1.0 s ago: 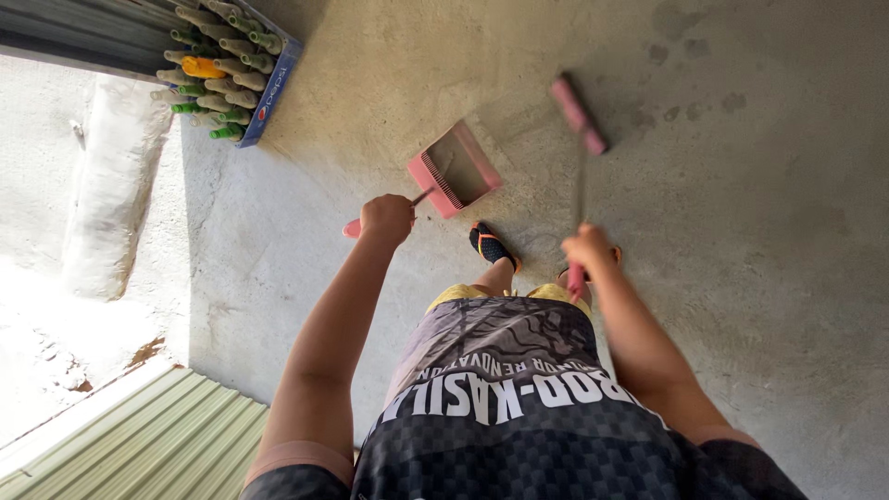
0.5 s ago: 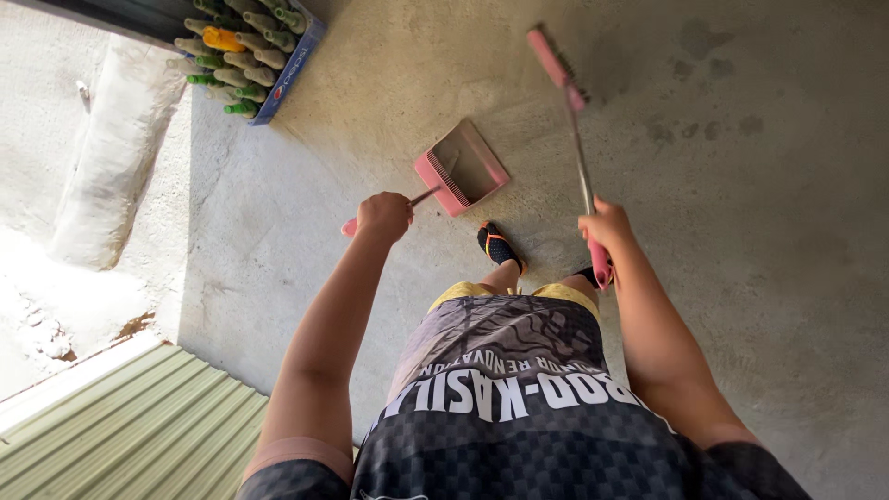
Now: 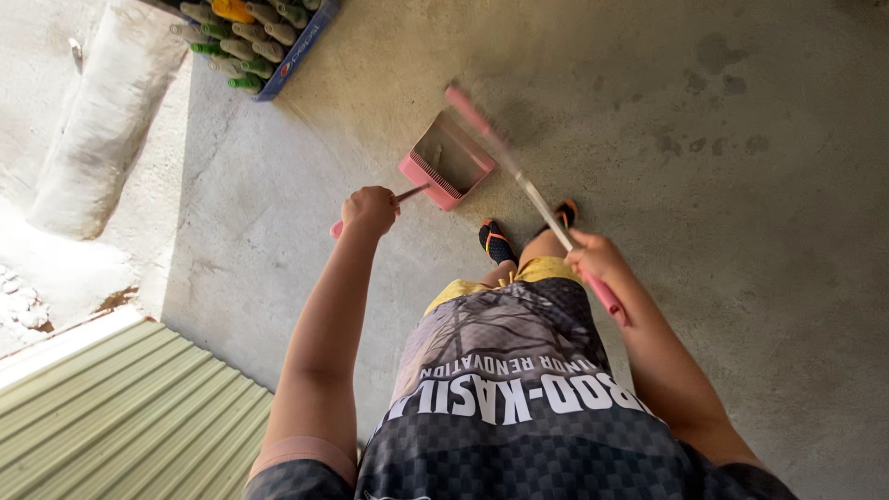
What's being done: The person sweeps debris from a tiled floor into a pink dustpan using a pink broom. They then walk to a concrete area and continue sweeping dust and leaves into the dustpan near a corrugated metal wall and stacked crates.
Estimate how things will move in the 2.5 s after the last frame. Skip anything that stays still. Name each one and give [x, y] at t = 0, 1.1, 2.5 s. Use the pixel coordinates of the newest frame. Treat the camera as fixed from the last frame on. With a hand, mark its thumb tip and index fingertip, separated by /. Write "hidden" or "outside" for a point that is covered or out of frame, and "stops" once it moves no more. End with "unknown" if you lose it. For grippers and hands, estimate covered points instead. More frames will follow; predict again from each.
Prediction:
pink long-handled dustpan: [443, 165] [404, 130] [363, 239]
pink broom: [528, 187] [512, 116] [465, 164]
left hand: [391, 207]/[396, 215] [387, 180]/[388, 180] [363, 283]/[367, 279]
right hand: [573, 261]/[571, 231] [543, 174]/[542, 149] [496, 214]/[497, 192]

